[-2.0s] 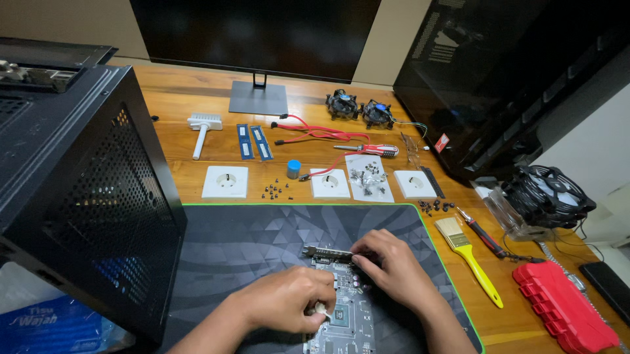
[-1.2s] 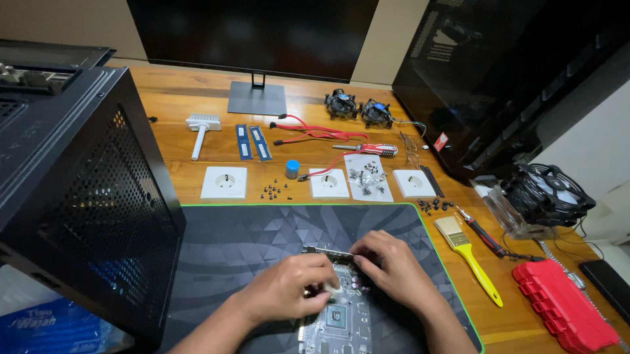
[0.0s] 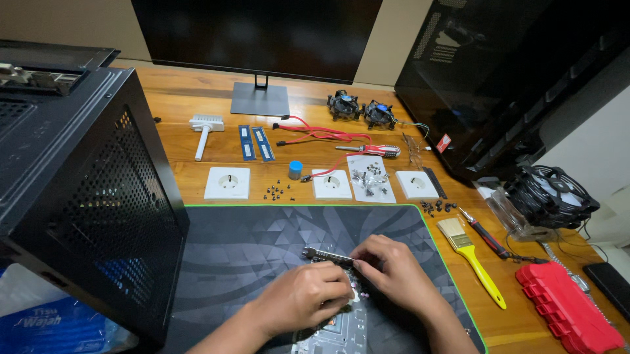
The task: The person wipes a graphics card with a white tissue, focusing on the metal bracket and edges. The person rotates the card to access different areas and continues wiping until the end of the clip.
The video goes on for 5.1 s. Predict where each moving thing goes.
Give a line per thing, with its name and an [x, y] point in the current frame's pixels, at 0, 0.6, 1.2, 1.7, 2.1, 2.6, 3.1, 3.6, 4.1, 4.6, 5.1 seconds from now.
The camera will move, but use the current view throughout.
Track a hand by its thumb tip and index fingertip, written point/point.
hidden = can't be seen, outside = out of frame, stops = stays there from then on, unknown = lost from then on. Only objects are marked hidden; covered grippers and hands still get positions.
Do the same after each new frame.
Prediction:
crumpled white tissue: [352, 296] [358, 313] [348, 313] [348, 335] [352, 334] [361, 310] [362, 314] [346, 262] [343, 264] [345, 254] [344, 257]
left hand: [348, 298]/[343, 300] [356, 311]/[352, 309] [338, 314]/[341, 309] [333, 328]/[345, 334] [341, 336]/[347, 334] [360, 310]/[349, 311] [358, 308]/[346, 312] [341, 266]/[342, 261] [341, 262]/[337, 255] [341, 264]/[338, 252] [342, 264]/[344, 258]
right hand: [356, 263]/[354, 264] [353, 265]/[350, 266] [351, 265]/[351, 268] [351, 266]/[350, 267] [351, 266]/[350, 267] [351, 265]/[351, 267] [351, 265]/[351, 267] [352, 267]/[353, 266] [347, 271]/[343, 260] [356, 260]/[362, 247] [349, 264]/[351, 256]

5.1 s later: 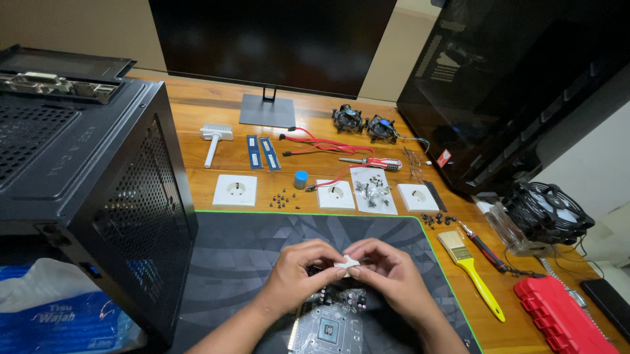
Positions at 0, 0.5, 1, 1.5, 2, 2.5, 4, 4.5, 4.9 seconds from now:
left hand: [345, 270]/[346, 264] [344, 268]/[336, 269] [345, 271]/[334, 257] [345, 271]/[337, 271] [345, 271]/[343, 262] [343, 268]/[347, 258] [340, 264]/[338, 263] [343, 271]/[341, 264] [343, 271]/[336, 268]
right hand: [351, 271]/[353, 263] [353, 266]/[358, 268] [358, 258]/[361, 263] [357, 259]/[360, 262] [356, 260]/[358, 264] [350, 268]/[354, 258] [351, 262]/[352, 260] [352, 266]/[347, 259] [347, 277]/[350, 269]

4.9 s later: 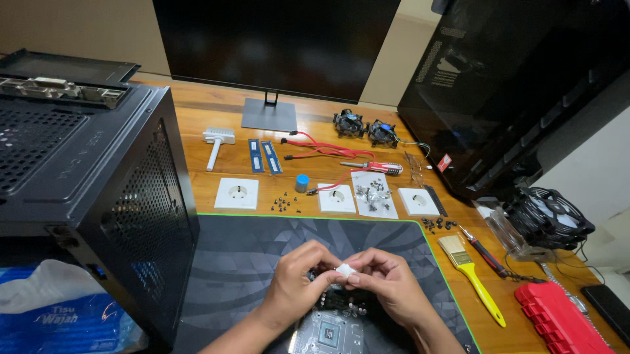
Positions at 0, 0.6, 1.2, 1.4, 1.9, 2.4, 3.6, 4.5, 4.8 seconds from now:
crumpled white tissue: [345, 270] [347, 268] [351, 263] [366, 255] [393, 257] [373, 311] [372, 323] [375, 302] [369, 296]
left hand: [345, 272]/[339, 270] [340, 267]/[341, 264] [341, 265]/[342, 272] [328, 251]/[333, 249] [321, 250]/[317, 264] [324, 256]/[308, 270] [325, 264]/[320, 274] stops
right hand: [349, 279]/[352, 271] [345, 282]/[346, 263] [349, 271]/[348, 264] [363, 261]/[361, 252] [386, 265]/[392, 258] [374, 316]/[373, 312] [372, 328]/[370, 325] [378, 304]/[373, 302] [371, 297]/[372, 300]

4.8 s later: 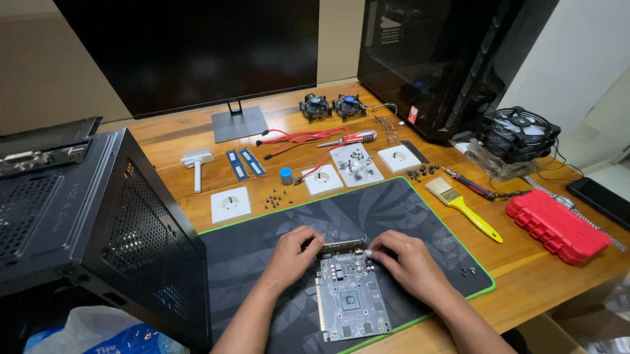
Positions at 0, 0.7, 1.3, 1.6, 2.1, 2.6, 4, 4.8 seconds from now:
crumpled white tissue: [369, 253] [360, 248] [365, 241] [359, 236] [328, 243] [336, 242] [323, 244] [363, 236]
left hand: [322, 239]/[319, 249] [323, 237]/[319, 249] [323, 238]/[318, 250] [323, 238]/[318, 251] [314, 240]/[321, 241] [315, 241]/[317, 244] [312, 256]/[314, 244] [315, 247]/[311, 247]
right hand: [372, 253]/[374, 255] [364, 250]/[365, 251] [370, 246]/[372, 247] [366, 244]/[363, 241] [334, 247]/[334, 247] [345, 247]/[341, 246] [332, 248]/[331, 250] [369, 241]/[372, 243]

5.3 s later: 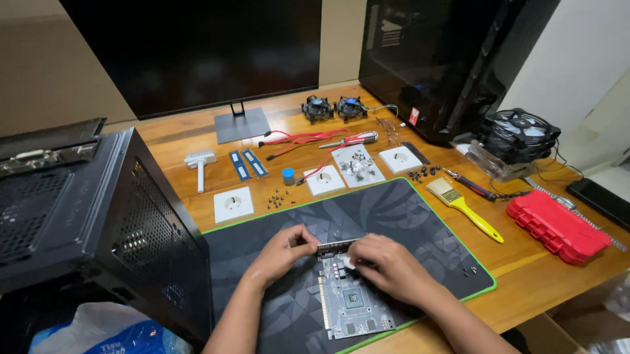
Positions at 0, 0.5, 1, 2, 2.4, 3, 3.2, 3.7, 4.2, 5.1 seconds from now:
crumpled white tissue: [349, 262] [340, 264] [341, 273] [335, 271] [331, 268] [333, 263] [333, 262] [331, 269] [337, 261] [334, 268]
right hand: [353, 264]/[354, 266] [348, 266]/[347, 270] [346, 273]/[347, 277] [343, 274]/[342, 275] [339, 270]/[340, 274] [341, 265]/[339, 267] [340, 264]/[339, 265] [338, 271]/[340, 273] [344, 264]/[344, 266] [342, 269]/[340, 271]

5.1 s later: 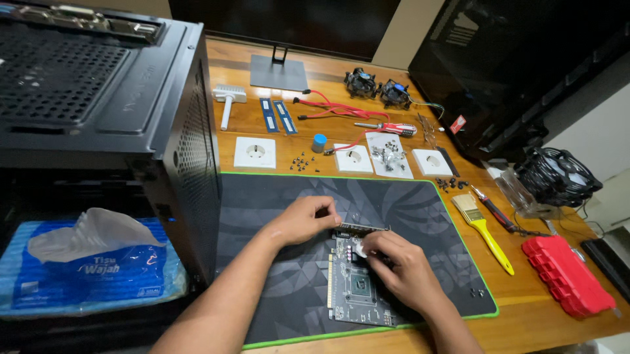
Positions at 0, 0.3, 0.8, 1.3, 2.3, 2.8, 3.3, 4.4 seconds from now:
crumpled white tissue: [360, 251] [364, 256] [362, 247] [356, 243] [349, 244] [348, 252] [352, 247] hidden
right hand: [368, 254]/[366, 255] [370, 260]/[369, 263] [368, 251]/[367, 253] [363, 248]/[361, 249] [353, 246]/[354, 247] [355, 256]/[353, 258] [353, 251]/[353, 255] [352, 251]/[358, 259]

